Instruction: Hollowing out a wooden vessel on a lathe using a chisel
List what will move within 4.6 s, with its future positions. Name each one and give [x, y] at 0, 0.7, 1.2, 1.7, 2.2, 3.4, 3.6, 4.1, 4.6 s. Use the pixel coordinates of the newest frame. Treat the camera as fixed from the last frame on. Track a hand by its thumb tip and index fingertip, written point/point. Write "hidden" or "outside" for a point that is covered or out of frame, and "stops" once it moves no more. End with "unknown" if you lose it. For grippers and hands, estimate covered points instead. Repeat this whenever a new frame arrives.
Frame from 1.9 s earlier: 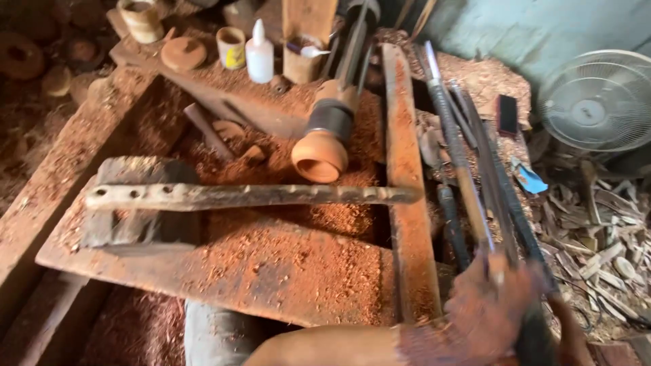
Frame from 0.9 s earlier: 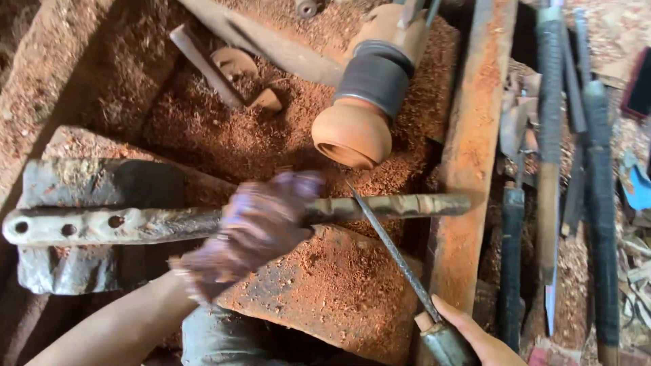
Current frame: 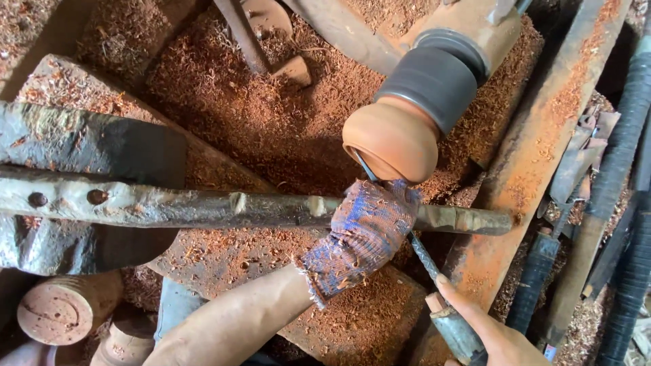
hollowing chisel with thick metal collar: [447, 307] [437, 307] [429, 311] [441, 308] [427, 309] [437, 309] [437, 308] [425, 309] [420, 309]
left hand: [390, 208]/[400, 208] [387, 189]/[382, 198] [383, 187]/[383, 196] [386, 192]/[393, 198] [387, 202]/[395, 204] unknown
right hand: [452, 363]/[442, 279] [429, 362]/[435, 281] [415, 361]/[430, 282] [432, 359]/[436, 280] [415, 359]/[427, 282] [427, 362]/[435, 281] [429, 363]/[435, 281] [413, 359]/[425, 283] [405, 359]/[423, 284]

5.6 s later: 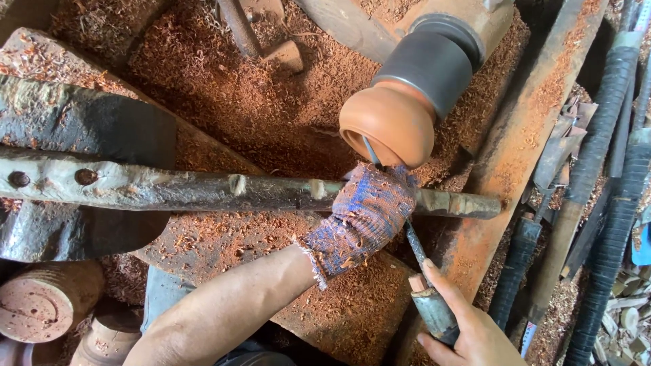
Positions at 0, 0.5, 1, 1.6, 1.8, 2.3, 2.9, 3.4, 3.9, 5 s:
hollowing chisel with thick metal collar: [428, 288] [419, 289] [418, 289] [429, 287] [428, 287] [420, 289] [424, 289] [419, 281] stops
right hand: [420, 339]/[427, 262] [407, 336]/[421, 264] [404, 337]/[420, 265] [422, 341]/[426, 262] [420, 340]/[426, 263] [409, 338]/[423, 267] [413, 340]/[422, 260] [410, 335]/[418, 254] [402, 334]/[415, 255] [403, 335]/[415, 257]

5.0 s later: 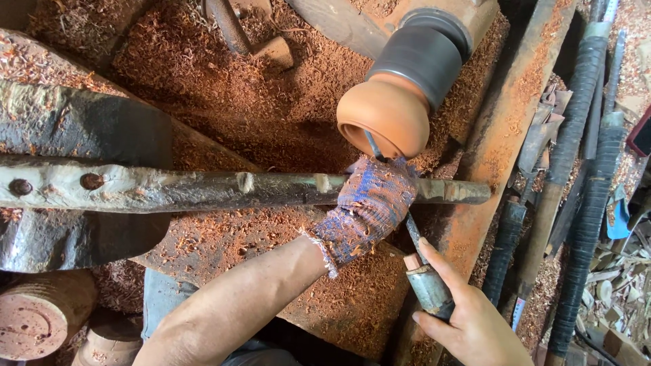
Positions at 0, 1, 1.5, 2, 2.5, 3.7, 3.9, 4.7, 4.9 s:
left hand: [392, 182]/[398, 185] [387, 175]/[392, 185] [389, 181]/[396, 188] [389, 185]/[397, 188] [373, 167]/[374, 177] [377, 172]/[376, 183] [375, 166]/[383, 179] [377, 162]/[379, 179] [377, 168]/[378, 181]

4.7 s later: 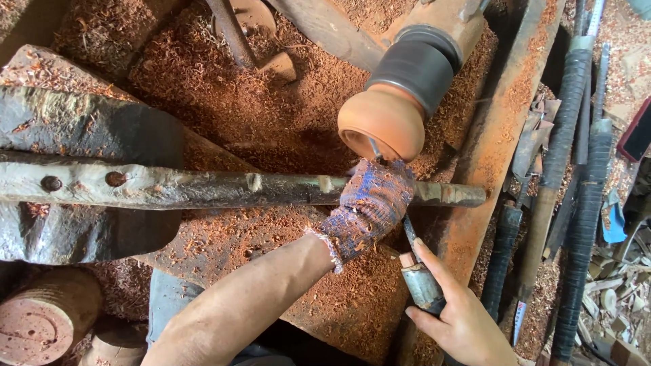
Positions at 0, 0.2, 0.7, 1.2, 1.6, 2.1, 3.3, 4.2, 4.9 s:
left hand: [377, 161]/[379, 177] [376, 164]/[378, 177] [379, 163]/[377, 173] [375, 166]/[381, 174] [376, 165]/[380, 175] [377, 164]/[381, 173] [378, 165]/[375, 174] [378, 164]/[382, 165] [388, 185]/[398, 183]

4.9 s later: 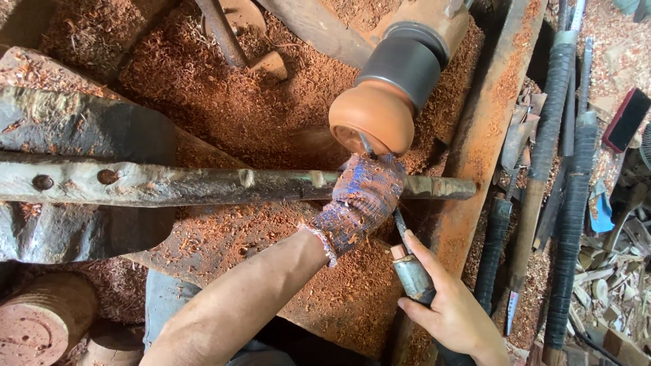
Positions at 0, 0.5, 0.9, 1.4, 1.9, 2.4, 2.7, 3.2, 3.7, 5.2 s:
left hand: [381, 181]/[390, 179] [377, 178]/[386, 180] [380, 182]/[389, 178] [377, 172]/[382, 172] [368, 159]/[377, 156] [373, 173]/[382, 179] [370, 168]/[377, 170] [373, 168]/[378, 176] [383, 183]/[389, 177] [383, 182]/[390, 178]
right hand: [399, 304]/[406, 232] [397, 303]/[405, 233] [392, 302]/[404, 233] [386, 302]/[402, 232] [388, 300]/[401, 233] [395, 302]/[404, 233] [394, 302]/[403, 234] [388, 301]/[400, 233] [389, 301]/[389, 246] [391, 302]/[389, 247]

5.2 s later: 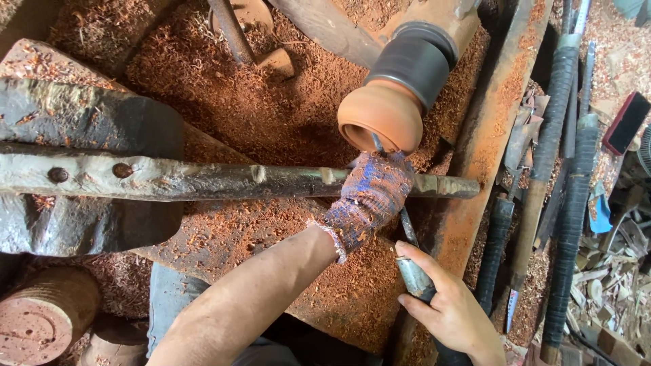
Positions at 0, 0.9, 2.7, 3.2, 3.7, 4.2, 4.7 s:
hollowing chisel with thick metal collar: [412, 252] [417, 263] outside outside outside outside outside
left hand: [392, 182]/[399, 178] [391, 199]/[400, 196] [361, 152]/[385, 138] [359, 165]/[383, 147] [362, 189]/[378, 161] [357, 224]/[373, 221] [355, 163]/[350, 140]
right hand: [400, 299]/[398, 246] [402, 314]/[401, 255] outside outside outside outside outside

